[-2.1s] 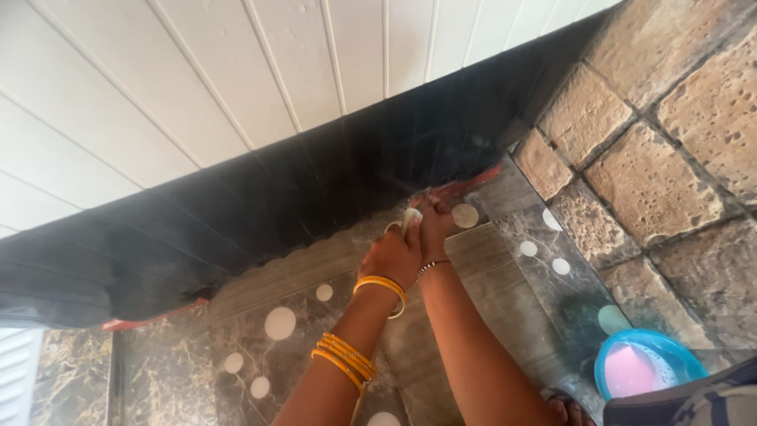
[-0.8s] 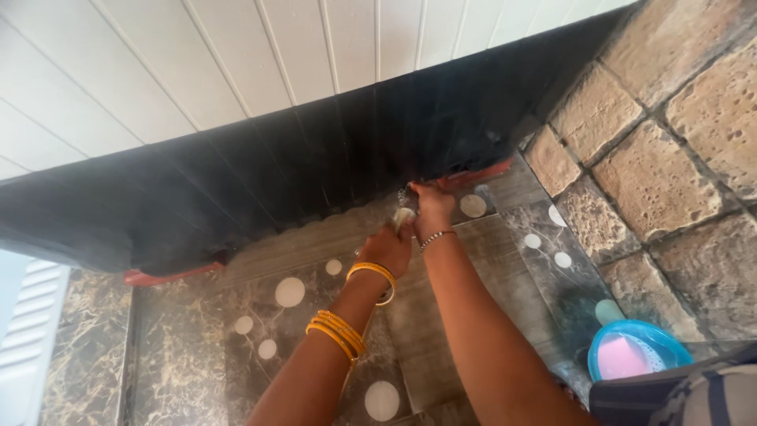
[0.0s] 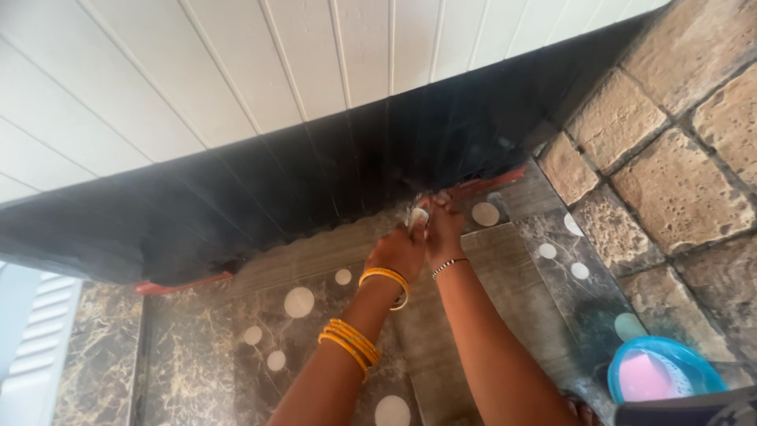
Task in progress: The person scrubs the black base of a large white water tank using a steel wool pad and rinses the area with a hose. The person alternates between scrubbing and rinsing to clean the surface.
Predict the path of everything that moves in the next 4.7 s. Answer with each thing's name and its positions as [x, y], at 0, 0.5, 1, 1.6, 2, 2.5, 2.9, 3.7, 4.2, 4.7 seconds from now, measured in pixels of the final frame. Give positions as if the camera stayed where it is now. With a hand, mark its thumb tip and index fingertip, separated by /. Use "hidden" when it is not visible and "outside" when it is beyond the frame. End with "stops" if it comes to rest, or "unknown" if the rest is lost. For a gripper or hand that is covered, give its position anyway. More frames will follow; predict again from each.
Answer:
steel wool pad: [420, 201] [419, 204] [420, 204] [418, 207] [439, 213] [387, 243] [388, 216] [391, 218] [379, 236] [364, 235]
cream rubber hose: [418, 220] [414, 221] [413, 218] [419, 225] [392, 336] outside stops
left hand: [419, 219]/[404, 235] [420, 220]/[406, 236] [420, 220]/[405, 236] [425, 236]/[409, 241] [417, 247]/[402, 246] [394, 243]/[385, 238] [391, 213]/[383, 217] [389, 211]/[389, 214] [372, 226]/[374, 227] [360, 229]/[365, 234]
right hand: [423, 200]/[428, 197] [428, 194]/[436, 191] [434, 197]/[436, 195] [425, 197]/[432, 195] [441, 196]/[450, 195] [415, 237]/[413, 236] [457, 280]/[470, 264] [451, 286]/[467, 267] [450, 291]/[467, 270] [454, 278]/[463, 271]

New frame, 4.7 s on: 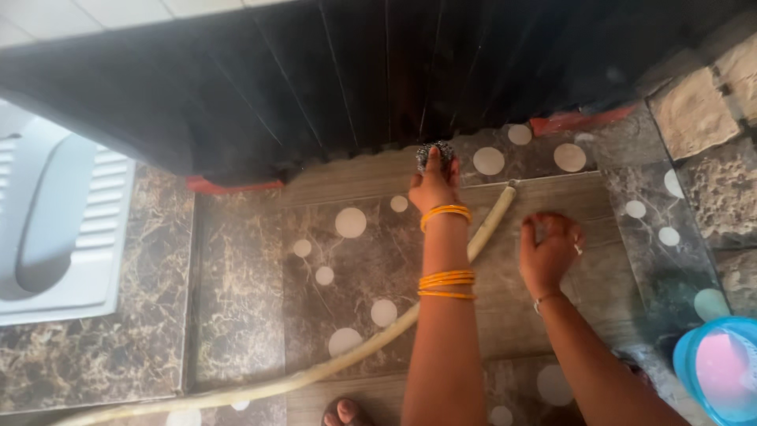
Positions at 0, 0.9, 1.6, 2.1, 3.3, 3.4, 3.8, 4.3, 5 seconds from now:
steel wool pad: [434, 156] [436, 144] [439, 145] [437, 146] [433, 133] [437, 136] [433, 136] [438, 146] [434, 145]
left hand: [432, 149]/[434, 155] [435, 144]/[429, 144] [438, 143]/[436, 161] [435, 139]/[435, 148] [431, 131]/[432, 143] [430, 130]/[431, 140] [424, 140]/[429, 149] [426, 145]/[428, 151] [423, 149]/[421, 145]
right hand: [525, 219]/[537, 214] [443, 142]/[448, 140] [450, 143]/[458, 144] [451, 134]/[463, 135] [448, 126]/[463, 126] [448, 125]/[461, 123] [445, 136]/[457, 135] [444, 139]/[456, 138] [444, 142]/[451, 134]

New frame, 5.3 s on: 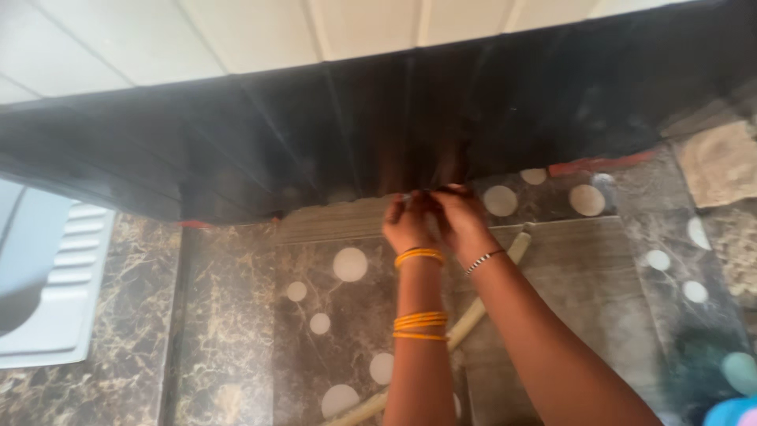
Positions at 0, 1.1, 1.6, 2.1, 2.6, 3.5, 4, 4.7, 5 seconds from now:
steel wool pad: [425, 199] [544, 169] [545, 175] [482, 175] [386, 198] [408, 184] [348, 222] [399, 253] [462, 258]
cream rubber hose: [373, 405] [423, 374] [491, 249] [353, 271] [331, 292] [266, 296] [290, 313] [360, 418] outside
left hand: [416, 191]/[406, 187] [507, 267]/[480, 262] [472, 276]/[439, 276] [340, 320]/[322, 345] [331, 332]/[324, 354] [274, 329]/[278, 353] [294, 341]/[292, 373] [383, 364]/[363, 365] [390, 310]/[367, 318]
right hand: [432, 191]/[434, 188] [561, 166]/[577, 157] [544, 171]/[558, 166] [487, 175]/[501, 166] [390, 205]/[392, 199] [446, 171]/[443, 163] [351, 235]/[344, 213] [399, 241]/[390, 236] [446, 251]/[461, 223]

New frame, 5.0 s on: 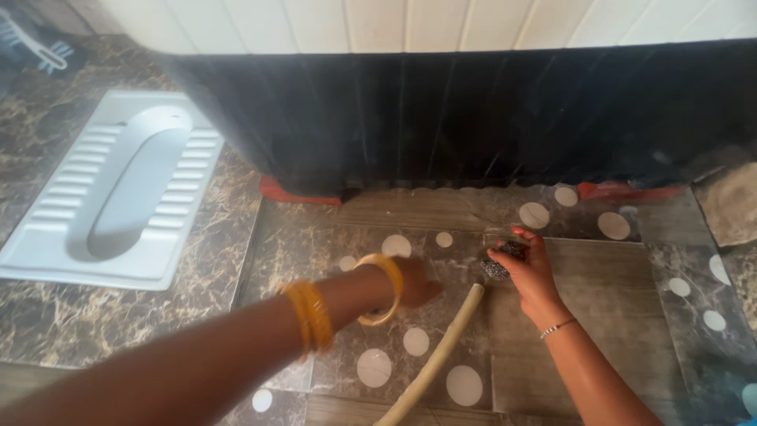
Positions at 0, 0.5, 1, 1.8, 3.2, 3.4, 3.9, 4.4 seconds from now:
steel wool pad: [503, 260] [479, 228] [449, 212] [453, 193] [444, 191] [443, 195] [444, 197] [451, 199]
left hand: [444, 283]/[418, 292] [497, 235]/[481, 227] [445, 211]/[438, 214] [454, 185]/[457, 197] [447, 185]/[444, 194] [447, 184]/[441, 194] [446, 191]/[442, 201] [455, 191]/[449, 200]
right hand: [490, 252]/[505, 231] [504, 253]/[519, 215] [497, 258]/[505, 245] [464, 187]/[468, 194] [459, 187]/[469, 190] [458, 183]/[470, 186] [456, 192]/[468, 194] [467, 192]/[480, 194]

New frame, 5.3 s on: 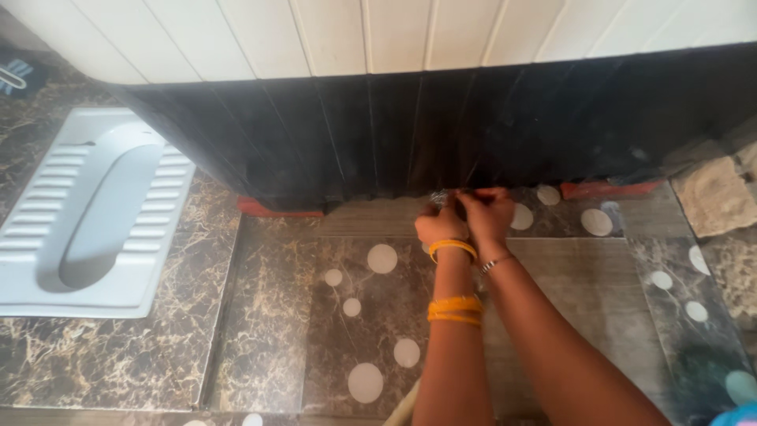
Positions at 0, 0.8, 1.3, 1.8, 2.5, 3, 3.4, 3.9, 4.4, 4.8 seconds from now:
steel wool pad: [442, 199] [439, 207] [438, 200] [440, 199] [448, 199] [449, 205] [447, 206] [446, 203] [445, 228] [422, 219]
left hand: [448, 194]/[445, 205] [446, 196]/[439, 202] [449, 195]/[445, 207] [447, 191]/[438, 200] [450, 188]/[446, 200] [453, 199]/[454, 209] [456, 198]/[454, 202] [448, 197]/[439, 206] [441, 250]/[425, 246] [391, 258]/[370, 240]
right hand: [458, 193]/[474, 194] [459, 195]/[491, 193] [459, 194]/[490, 192] [458, 192]/[490, 188] [467, 192]/[473, 194] [462, 199]/[473, 201] [470, 196]/[481, 198] [461, 198]/[471, 200] [458, 219]/[442, 220] [430, 206]/[414, 207]

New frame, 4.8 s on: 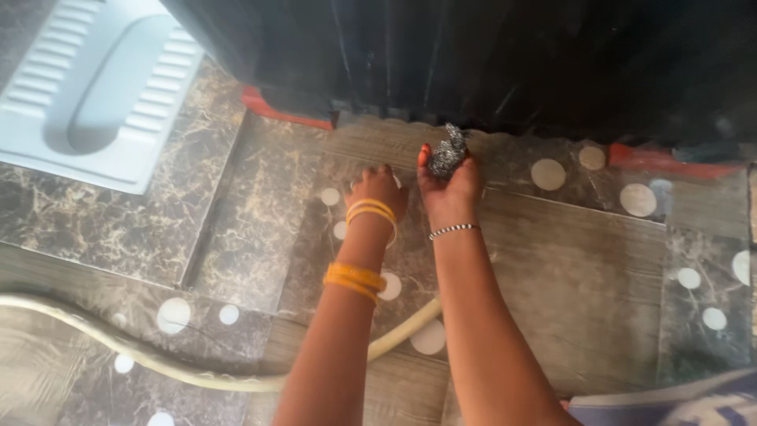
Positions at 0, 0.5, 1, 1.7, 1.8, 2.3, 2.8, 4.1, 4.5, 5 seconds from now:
steel wool pad: [447, 154] [412, 144] [334, 149] [201, 4] outside outside [220, 7] [158, 19] outside outside
left hand: [403, 188]/[386, 165] [346, 189]/[342, 158] [343, 173]/[334, 160] [359, 175]/[356, 172] [362, 175]/[350, 169] [347, 165]/[341, 166] [340, 156]/[333, 159] [364, 166]/[349, 174] [368, 183]/[345, 177] [373, 198]/[361, 176]
right hand: [460, 142]/[442, 139] [418, 123]/[416, 124] [323, 156]/[326, 131] [217, 27]/[214, 18] outside outside/[220, 3] [225, 30]/[251, 33] [151, 23]/[185, 36] outside outside

